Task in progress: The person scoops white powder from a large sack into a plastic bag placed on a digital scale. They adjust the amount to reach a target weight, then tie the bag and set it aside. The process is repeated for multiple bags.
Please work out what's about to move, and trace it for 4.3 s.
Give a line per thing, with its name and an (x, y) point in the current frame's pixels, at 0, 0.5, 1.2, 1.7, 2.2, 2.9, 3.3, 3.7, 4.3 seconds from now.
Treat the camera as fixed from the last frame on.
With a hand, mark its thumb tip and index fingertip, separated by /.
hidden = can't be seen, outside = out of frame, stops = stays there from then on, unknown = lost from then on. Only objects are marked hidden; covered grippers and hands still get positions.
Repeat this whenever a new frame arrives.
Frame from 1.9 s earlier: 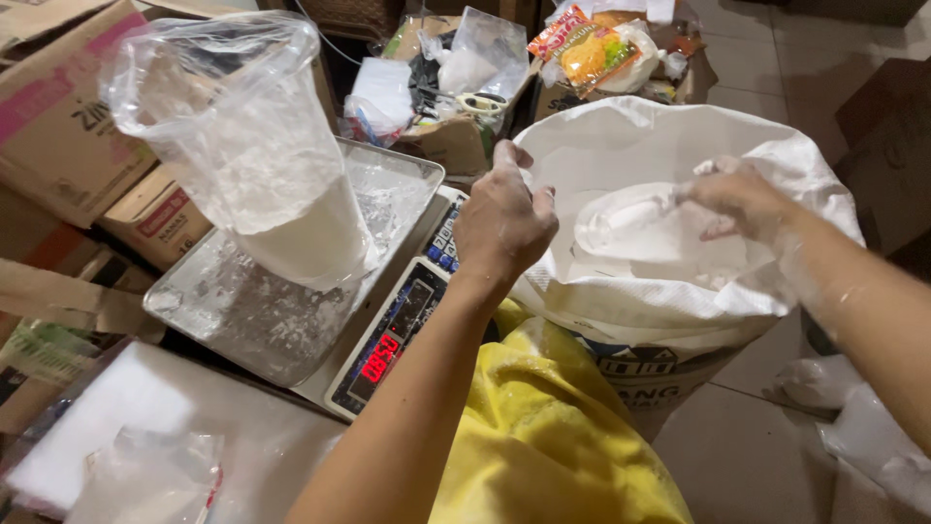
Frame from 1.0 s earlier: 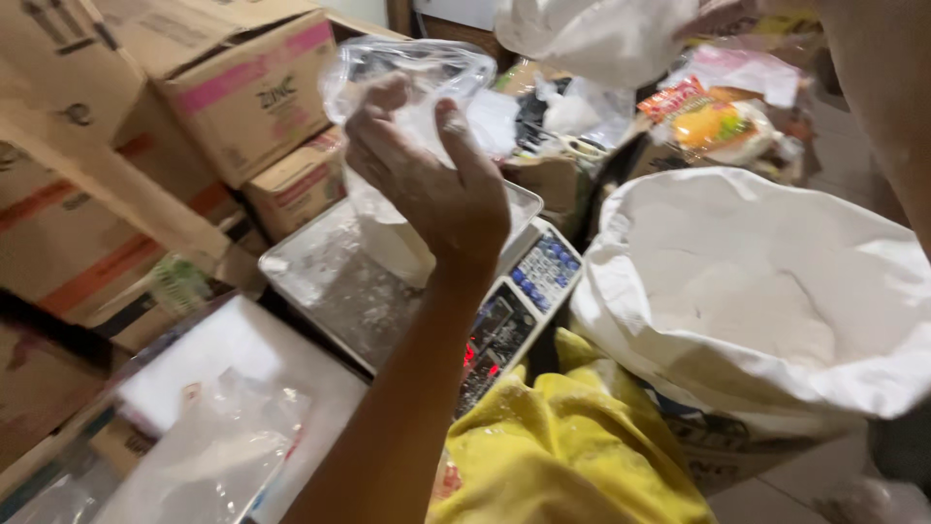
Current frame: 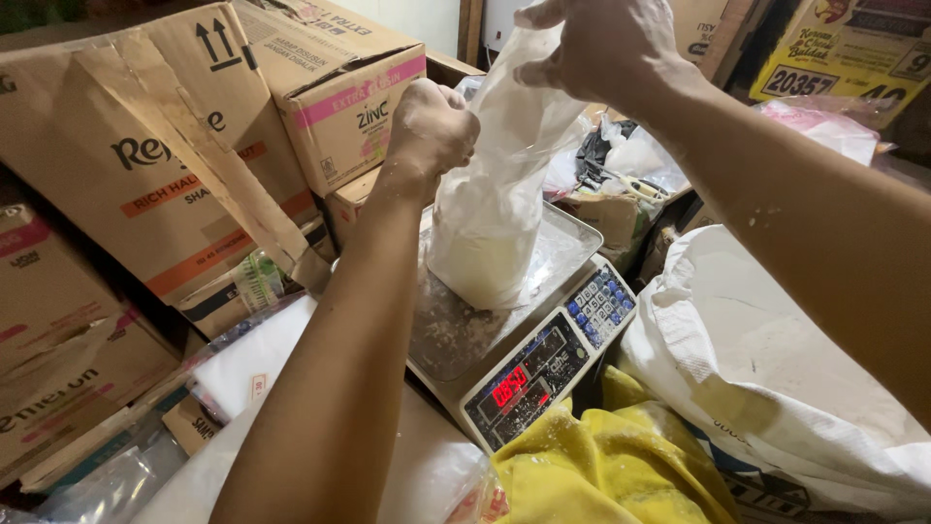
clear plastic bag of white powder: (484, 226) (486, 219) (483, 216) (466, 203) stops
translucent white plastic scoop: (527, 99) (534, 101) (601, 162) (705, 223) (749, 210) (859, 387) (766, 322) stops
left hand: (466, 122)/(467, 130) (459, 119)/(459, 117) (450, 112)/(451, 105) (409, 192)/(409, 191) (413, 191)/(409, 182) (816, 333)/(795, 331) (864, 325)/(846, 288) (839, 316)/(787, 290) (809, 319)/(794, 308)
right hand: (519, 81)/(529, 15) (536, 81)/(549, 20) (649, 121)/(675, 133) (746, 185)/(761, 185) (792, 189)/(810, 191) (860, 377)/(865, 372) (816, 314)/(770, 310) (850, 305)/(781, 285) (914, 329)/(888, 310)

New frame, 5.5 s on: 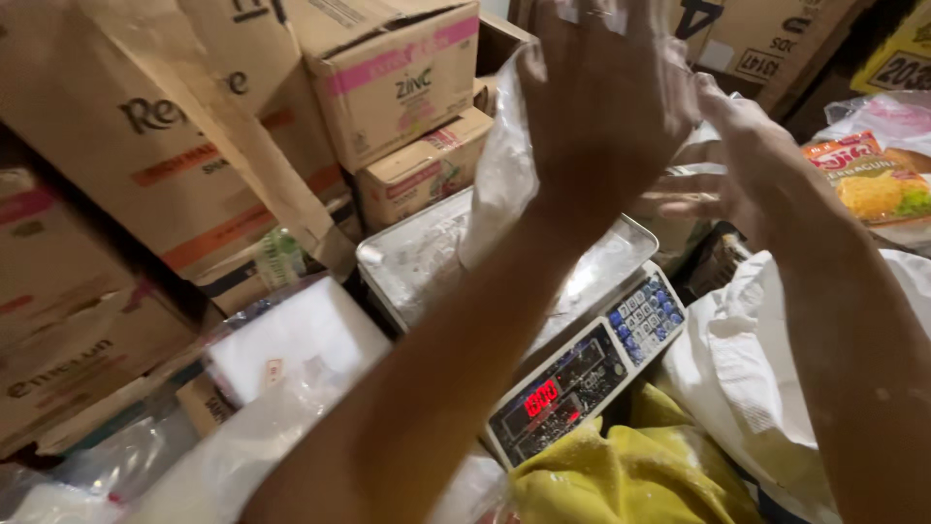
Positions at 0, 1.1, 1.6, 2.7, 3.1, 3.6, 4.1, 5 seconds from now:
clear plastic bag of white powder: (502, 182) (535, 170) (535, 191) (523, 212) (525, 219) (515, 229) (525, 240) (536, 244)
left hand: (677, 72)/outside (467, 13)/(469, 41) (538, 44)/(543, 47) (568, 142)/(523, 92) (568, 148)/(571, 146) (549, 140)/(559, 155) (546, 139)/(547, 129) (553, 137)/(557, 169)
right hand: (711, 97)/(692, 115) (623, 146)/(646, 123) (589, 82)/(589, 122) (547, 117)/(540, 134) (537, 107)/(534, 120) (536, 108)/(517, 103) (562, 94)/(548, 105) (593, 87)/(573, 85)

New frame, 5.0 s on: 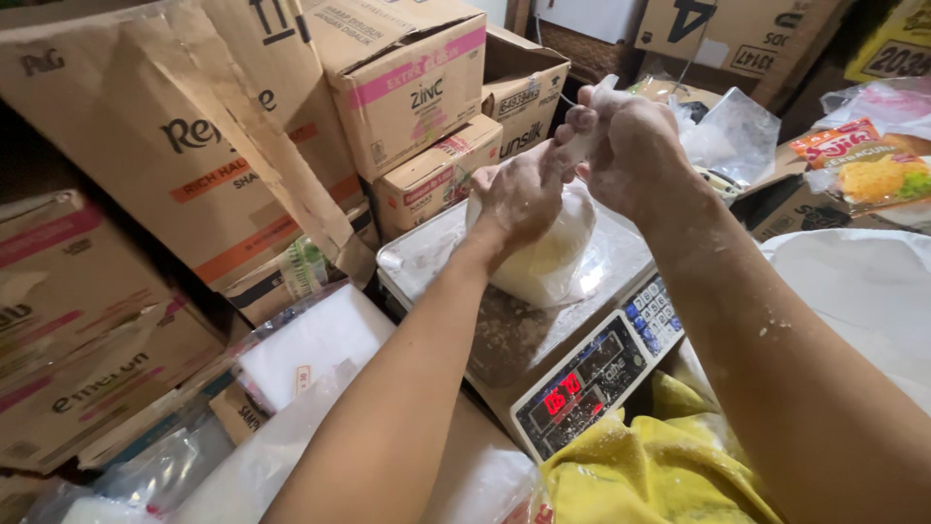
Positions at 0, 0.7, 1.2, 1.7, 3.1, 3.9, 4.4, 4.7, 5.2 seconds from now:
clear plastic bag of white powder: (550, 245) (530, 219) (540, 209) (536, 214) (545, 226) (524, 204) (571, 230) (573, 221) (548, 231)
left hand: (564, 139)/(567, 170) (579, 100)/(572, 125) (564, 160)/(553, 157) (588, 88)/(580, 131) (559, 142)/(548, 135) (570, 202)/(578, 194) (607, 170)/(594, 181) (595, 135)/(599, 169) (586, 156)/(587, 177)
right hand: (601, 88)/(581, 88) (541, 171)/(538, 176) (569, 111)/(576, 135) (564, 183)/(546, 148) (566, 90)/(548, 107) (565, 213)/(548, 243) (648, 77)/(633, 92) (672, 17)/(651, 11) (617, 162)/(624, 164)

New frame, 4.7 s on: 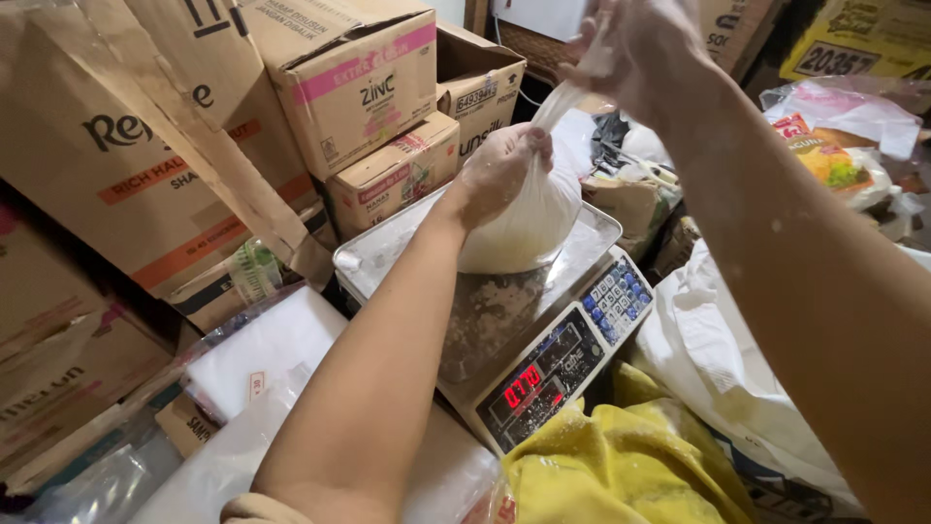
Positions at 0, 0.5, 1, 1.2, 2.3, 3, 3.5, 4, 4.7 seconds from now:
clear plastic bag of white powder: (524, 211) (501, 222) (509, 240) (513, 247) (465, 243) (504, 237) (493, 251) (502, 259) (484, 221)
left hand: (539, 126)/(546, 159) (534, 147)/(536, 168) (528, 197)/(544, 188) (542, 201)/(555, 196) (516, 148)/(508, 151) (517, 172)/(520, 159) (500, 145)/(493, 153) (497, 154)/(507, 168) (477, 107)/(469, 48)
right hand: (603, 11)/(583, 5) (562, 152)/(570, 154) (585, 139)/(591, 167) (545, 144)/(552, 162) (471, 171)/(470, 161) (532, 148)/(519, 151) (515, 174)/(506, 157) (497, 170)/(497, 140) (506, 123)/(502, 123)

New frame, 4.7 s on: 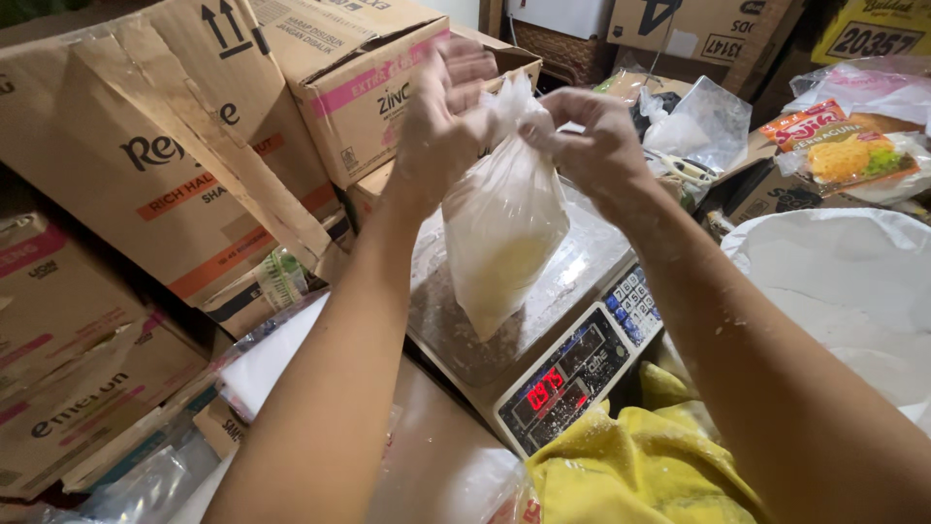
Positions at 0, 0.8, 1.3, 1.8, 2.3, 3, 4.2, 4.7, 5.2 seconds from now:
clear plastic bag of white powder: (503, 226) (516, 217) (512, 212) (513, 220) (510, 214) (515, 225) (518, 236) (512, 249) (511, 259)
left hand: (495, 112)/(486, 52) (527, 89)/(514, 98) (518, 79)/(501, 92) (541, 40)/(503, 52) (556, 116)/(534, 91) (555, 48)/(543, 52) (554, 140)/(558, 166) (554, 161)/(550, 181) (546, 203)/(543, 209)
right hand: (524, 126)/(521, 126) (543, 117)/(543, 107) (591, 31)/(608, 30) (542, 129)/(556, 150) (582, 50)/(588, 69) (516, 175)/(542, 181) (573, 96)/(614, 48) (567, 152)/(555, 135) (597, 198)/(587, 203)

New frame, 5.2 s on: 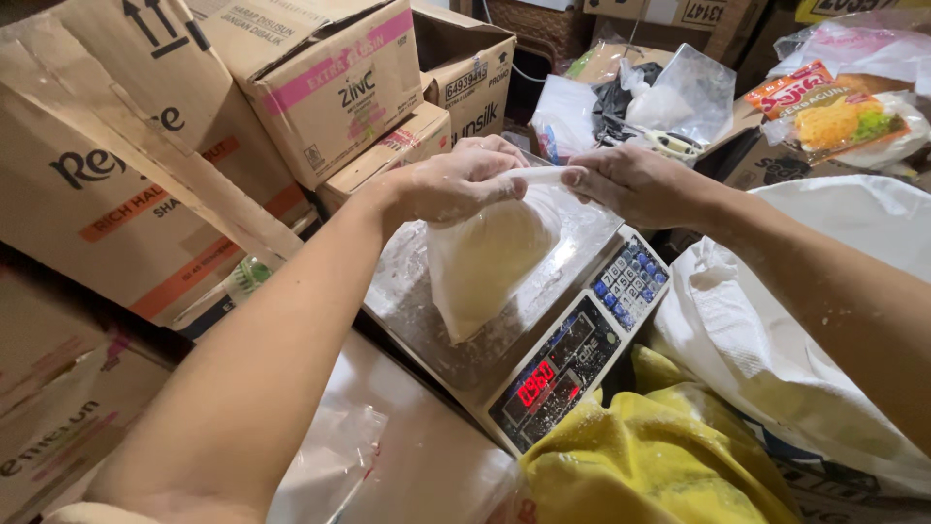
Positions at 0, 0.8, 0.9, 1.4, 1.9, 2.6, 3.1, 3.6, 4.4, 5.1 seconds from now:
clear plastic bag of white powder: (490, 250) (723, 171) (694, 148) (531, 220) (532, 257) (519, 264) (524, 271) (531, 263) (524, 268) (523, 252)
left hand: (521, 190)/(519, 196) (592, 34)/(597, 36) (579, 41)/(581, 43) (529, 115)/(536, 108) (520, 159)/(517, 140) (505, 166)/(516, 149) (500, 163)/(447, 137) (488, 167)/(461, 131) (499, 159)/(464, 125) (527, 169)/(514, 164)
right hand: (574, 180)/(566, 185) (580, 113)/(550, 100) (569, 115)/(546, 100) (545, 120)/(530, 132) (536, 134)/(520, 153) (522, 166)/(524, 152) (515, 154)/(548, 131) (519, 168)/(560, 134) (519, 151)/(578, 124) (542, 160)/(567, 106)

